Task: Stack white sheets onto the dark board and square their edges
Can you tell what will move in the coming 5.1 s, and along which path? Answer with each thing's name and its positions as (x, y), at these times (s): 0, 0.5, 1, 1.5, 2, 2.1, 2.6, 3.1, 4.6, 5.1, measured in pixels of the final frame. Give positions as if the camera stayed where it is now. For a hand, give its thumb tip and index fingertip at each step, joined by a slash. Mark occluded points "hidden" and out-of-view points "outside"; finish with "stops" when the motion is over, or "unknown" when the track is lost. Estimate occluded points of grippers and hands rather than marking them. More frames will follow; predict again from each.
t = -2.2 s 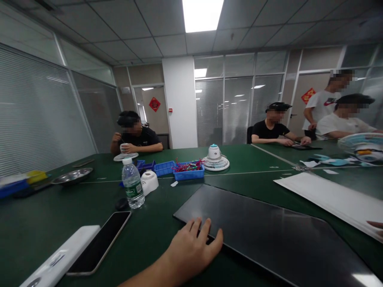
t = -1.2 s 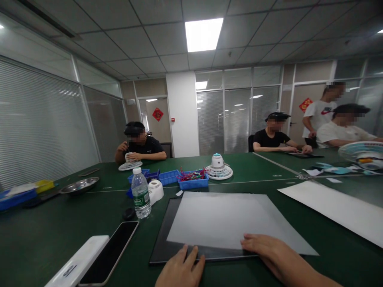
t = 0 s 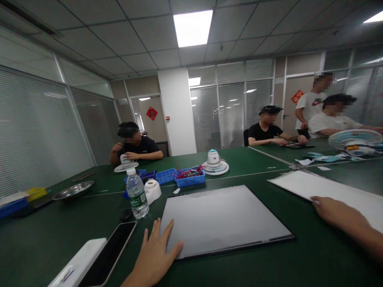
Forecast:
translucent white sheet: hidden (297, 207) (245, 214) (230, 216) (221, 219) (222, 220) (222, 220) (222, 220) hidden hidden
translucent white sheet: hidden (333, 198) (333, 198) (333, 198) (333, 198) (333, 198) (335, 198) (274, 218) (223, 220) (223, 220)
opaque white sheet: hidden hidden hidden hidden hidden hidden hidden (335, 199) (335, 199) (304, 203)
left hand: (181, 242)/(171, 221) (187, 244)/(176, 222) (184, 247)/(175, 221) (184, 244)/(176, 222) (182, 253)/(176, 225) (181, 251)/(177, 225) (186, 252)/(179, 225) (185, 248)/(176, 223) (183, 246)/(177, 224) (183, 245)/(176, 224)

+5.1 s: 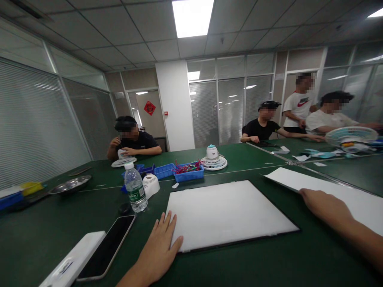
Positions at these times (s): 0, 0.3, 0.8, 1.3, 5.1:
opaque white sheet: (303, 197) (282, 200) (229, 212) (219, 212) (248, 201)
left hand: (182, 237)/(175, 217) (183, 236)/(175, 217) (183, 236)/(174, 216) (181, 235)/(175, 214) (189, 254)/(190, 245)

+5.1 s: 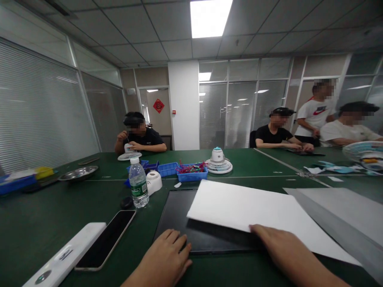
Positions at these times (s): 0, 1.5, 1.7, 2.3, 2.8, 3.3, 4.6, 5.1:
translucent white sheet: hidden hidden hidden (343, 216) (343, 216) (343, 216) hidden (334, 215)
translucent white sheet: (347, 219) (340, 211) (338, 208) (254, 218) (225, 216) (222, 216) stops
opaque white sheet: (257, 211) (221, 216) (221, 216) (221, 216) hidden hidden hidden hidden
left hand: (190, 261)/(191, 250) (181, 252)/(185, 224) (180, 251)/(184, 225) (177, 235)/(172, 214) (176, 232)/(172, 214) (175, 232)/(172, 213) unknown
right hand: (271, 239)/(253, 229) (321, 214)/(325, 221) (321, 210)/(318, 212) (262, 232)/(254, 218) (273, 221)/(275, 214) (269, 226)/(268, 214) unknown

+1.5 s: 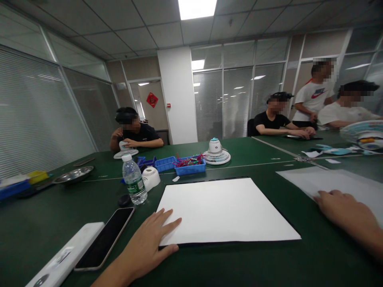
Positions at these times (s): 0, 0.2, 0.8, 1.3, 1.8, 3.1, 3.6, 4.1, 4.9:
translucent white sheet: hidden hidden (343, 199) (343, 199) (343, 199) hidden (333, 199) (297, 202) (239, 209)
translucent white sheet: (338, 194) (337, 191) (251, 209) (222, 207) (219, 208) (217, 209) (217, 209) (217, 209) hidden
left hand: (177, 247)/(180, 219) (176, 247)/(180, 220) (172, 231)/(168, 209) (172, 227)/(168, 210) (170, 227)/(167, 209) unknown
right hand: (318, 197)/(323, 203) (319, 194)/(316, 196) (260, 221)/(252, 208) (271, 208)/(273, 201) (267, 214)/(266, 201) unknown

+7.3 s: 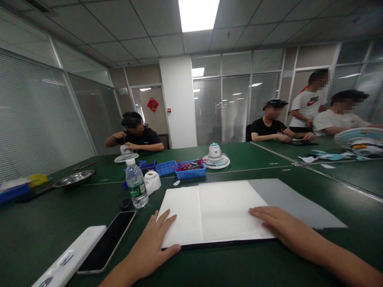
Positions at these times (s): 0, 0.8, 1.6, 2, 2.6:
translucent white sheet: (260, 209) (233, 210) (219, 210) stops
right hand: (269, 223)/(253, 212) (278, 208)/(292, 202) (261, 224)/(271, 207) (257, 229)/(268, 210) (265, 216)/(267, 203)

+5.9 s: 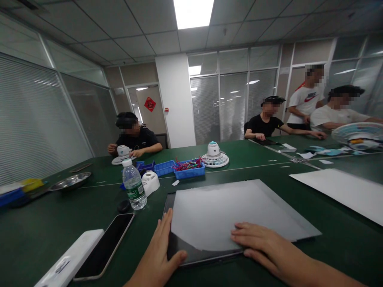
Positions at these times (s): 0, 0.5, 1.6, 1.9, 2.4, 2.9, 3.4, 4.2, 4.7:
translucent white sheet: (233, 214) (228, 222) (229, 221) (229, 221) (229, 221) hidden hidden hidden hidden
translucent white sheet: (347, 193) (347, 193) (362, 191) (348, 191) (267, 215) (244, 216) (233, 224) stops
translucent white sheet: hidden hidden hidden hidden (358, 195) (358, 195) (358, 195) (355, 194) (283, 217)
left hand: (182, 250)/(171, 212) (176, 249)/(179, 242) (172, 238)/(173, 222) (171, 239)/(174, 223) (176, 240)/(175, 222) (177, 239)/(175, 222) (176, 252)/(182, 228) (171, 248)/(176, 225) (170, 248)/(176, 225)
right hand: (249, 255)/(232, 237) (283, 203)/(280, 196) (336, 197)/(334, 196) (314, 194)/(306, 188) (259, 251)/(244, 241) (284, 204)/(282, 204) (266, 219)/(260, 211) (325, 195)/(326, 201) (261, 236)/(247, 231)

